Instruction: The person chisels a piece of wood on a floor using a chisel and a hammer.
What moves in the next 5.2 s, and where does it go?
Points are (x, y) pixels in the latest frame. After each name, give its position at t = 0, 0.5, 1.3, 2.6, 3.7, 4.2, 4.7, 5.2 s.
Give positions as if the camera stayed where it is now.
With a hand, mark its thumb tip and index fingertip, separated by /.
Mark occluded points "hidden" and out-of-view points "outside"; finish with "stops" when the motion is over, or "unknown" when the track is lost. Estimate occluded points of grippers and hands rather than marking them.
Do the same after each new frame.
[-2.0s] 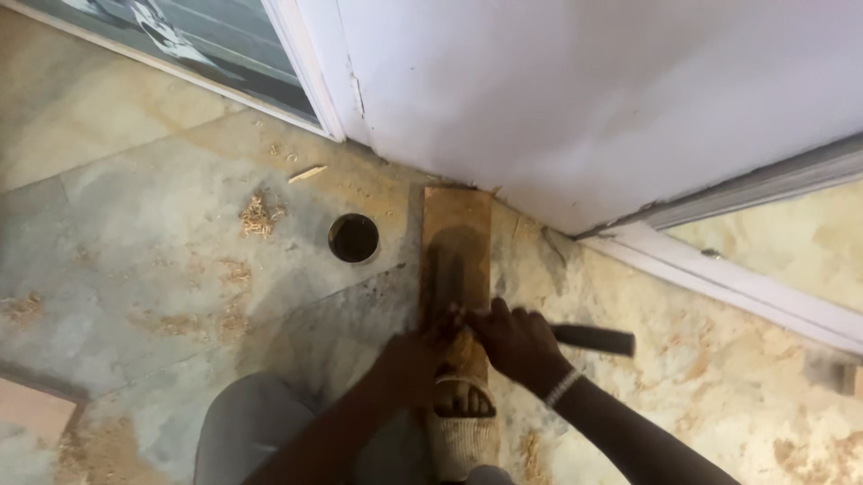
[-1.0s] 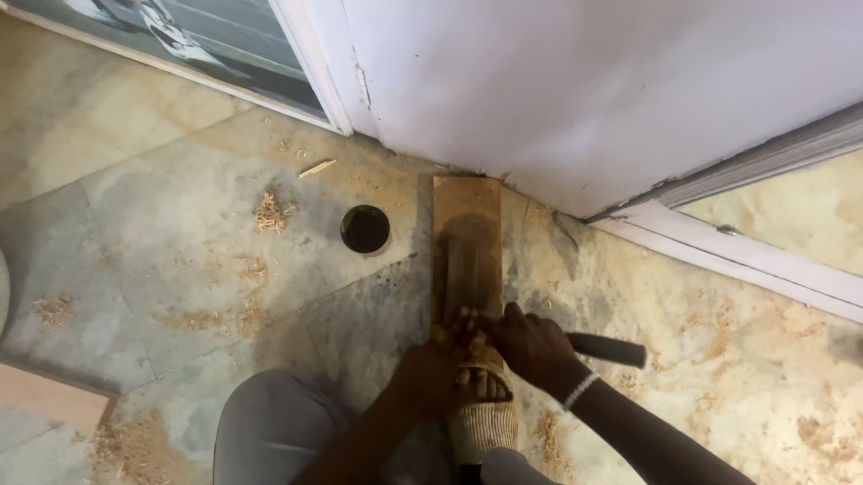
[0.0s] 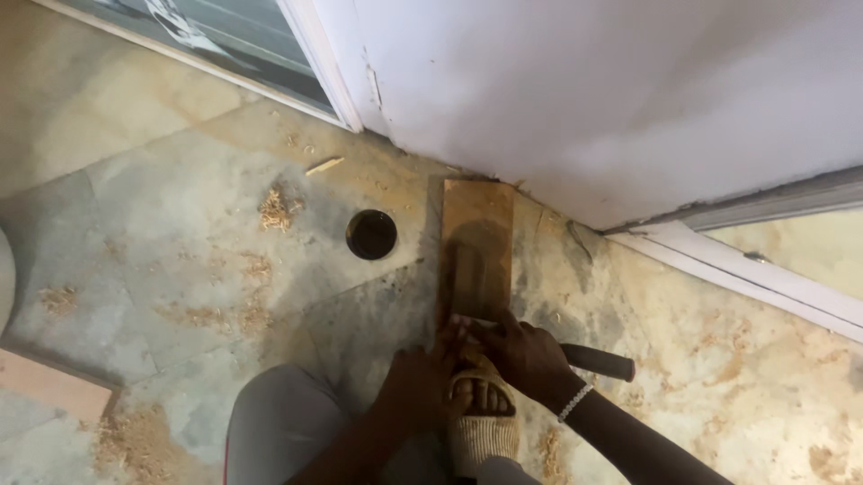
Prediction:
wide steel chisel with dark handle: (546, 348) (548, 343) (533, 266) (555, 339) (552, 293) (551, 282) stops
left hand: (466, 381)/(456, 326) (467, 380)/(457, 334) (450, 327)/(436, 282) (479, 385)/(469, 341) (469, 348)/(455, 303) (467, 329)/(457, 302) (464, 332)/(459, 286) (468, 334)/(463, 292)
right hand: (477, 335)/(470, 320) (484, 330)/(468, 310) (466, 270)/(467, 254) (491, 330)/(472, 310) (485, 298)/(477, 280) (486, 283)/(473, 266) (484, 288)/(475, 270) (478, 284)/(475, 262)

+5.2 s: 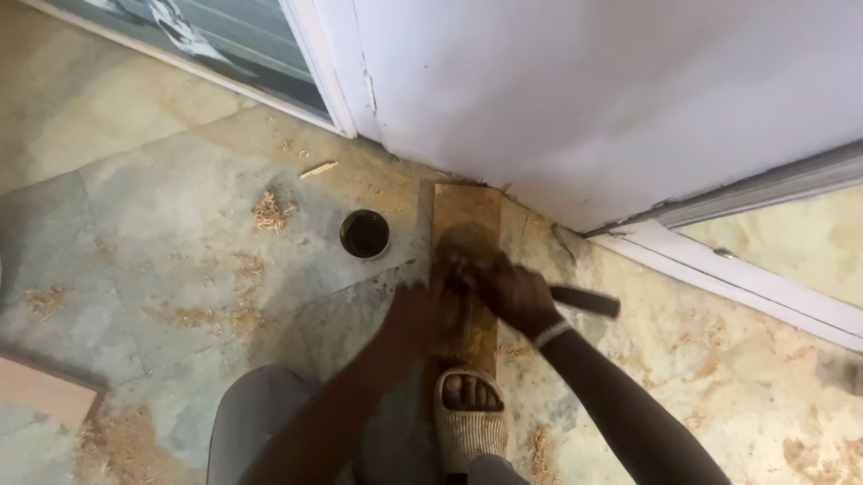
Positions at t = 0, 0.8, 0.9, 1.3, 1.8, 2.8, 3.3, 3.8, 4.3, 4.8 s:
wide steel chisel with dark handle: (537, 288) (538, 366) (538, 363) (516, 355) (510, 350) (513, 353) stops
left hand: (460, 339)/(455, 298) (441, 341)/(455, 329) (451, 336)/(462, 320) (457, 320)/(462, 295) (455, 309)/(461, 296) (464, 316)/(468, 287) (464, 316)/(468, 293) (462, 305)/(466, 307) (460, 304)/(465, 308) (466, 309)/(460, 317)
right hand: (471, 290)/(468, 269) (494, 335)/(492, 361) (495, 328)/(491, 352) (491, 313)/(481, 336) (490, 317)/(486, 337) (498, 313)/(489, 337) (499, 313)/(487, 336) (489, 321)/(484, 343) (497, 315)/(493, 337) (492, 321)/(490, 345)

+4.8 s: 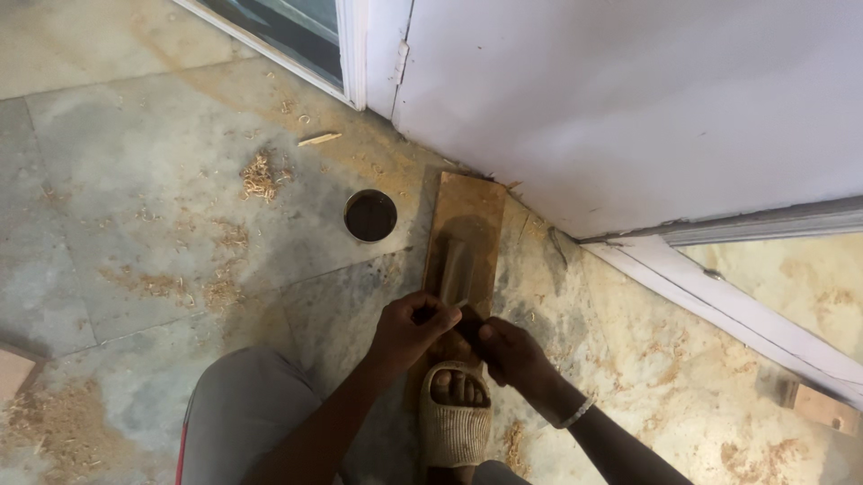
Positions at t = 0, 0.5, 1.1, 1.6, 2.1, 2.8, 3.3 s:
wide steel chisel with dark handle: (504, 362) (494, 371) (505, 363) (504, 364) (503, 370) (504, 365) (494, 250)
left hand: (455, 314)/(447, 320) (454, 314)/(451, 317) (449, 317)/(452, 306) (454, 325)/(446, 309) (454, 332)/(452, 312) (448, 315)/(436, 308) (395, 256)/(387, 251)
right hand: (481, 328)/(475, 350) (472, 337)/(465, 354) (485, 327)/(474, 344) (480, 331)/(475, 349) (477, 335)/(473, 354) (475, 331)/(467, 330) (448, 242)/(449, 238)

